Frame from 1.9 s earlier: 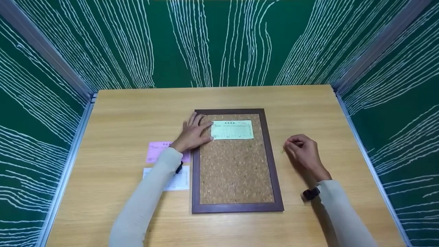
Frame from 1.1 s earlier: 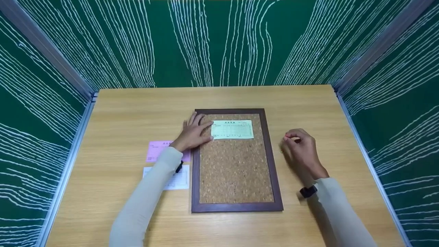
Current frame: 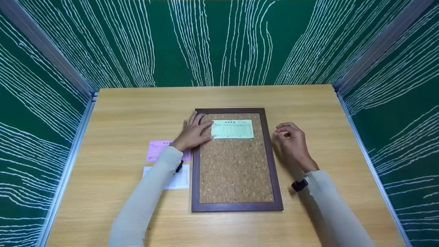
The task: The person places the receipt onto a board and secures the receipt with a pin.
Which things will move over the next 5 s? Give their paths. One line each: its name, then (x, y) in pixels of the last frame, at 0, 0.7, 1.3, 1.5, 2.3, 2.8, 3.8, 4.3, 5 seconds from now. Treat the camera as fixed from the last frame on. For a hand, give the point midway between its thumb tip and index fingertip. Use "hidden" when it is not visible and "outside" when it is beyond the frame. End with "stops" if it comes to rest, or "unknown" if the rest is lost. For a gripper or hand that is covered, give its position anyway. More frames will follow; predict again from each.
red push pin: (275, 133) (268, 130) (263, 130) (261, 130) (254, 129) (250, 130) (243, 127) (239, 123) (235, 122)
right hand: (283, 132) (276, 129) (271, 130) (270, 129) (263, 128) (259, 128) (251, 125) (247, 122) (243, 120)

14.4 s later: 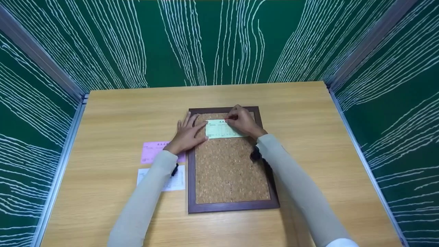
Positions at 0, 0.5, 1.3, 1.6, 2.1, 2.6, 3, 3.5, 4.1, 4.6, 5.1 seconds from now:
right hand: (234, 119) (234, 119) (243, 116) (245, 118) (249, 120) (258, 121) (262, 124) (265, 123) stops

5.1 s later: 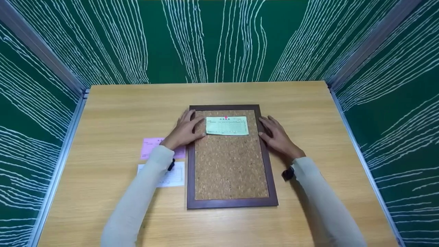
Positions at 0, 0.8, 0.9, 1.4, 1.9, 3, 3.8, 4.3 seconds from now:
left hand: (214, 124) (199, 123) (197, 123) (187, 126) (179, 132) (167, 139) (161, 142) (159, 142)

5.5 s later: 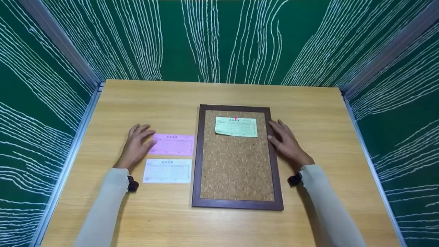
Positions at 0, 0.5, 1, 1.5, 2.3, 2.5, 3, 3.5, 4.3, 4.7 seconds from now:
pink receipt: (171, 145) (172, 144) (173, 143) (172, 145) (171, 144) (171, 143) (172, 143) (171, 142) (170, 136) (172, 136)
left hand: (164, 135) (164, 137) (163, 137) (161, 134) (161, 130) (161, 131) (160, 130) (160, 129) (157, 124) (157, 124)

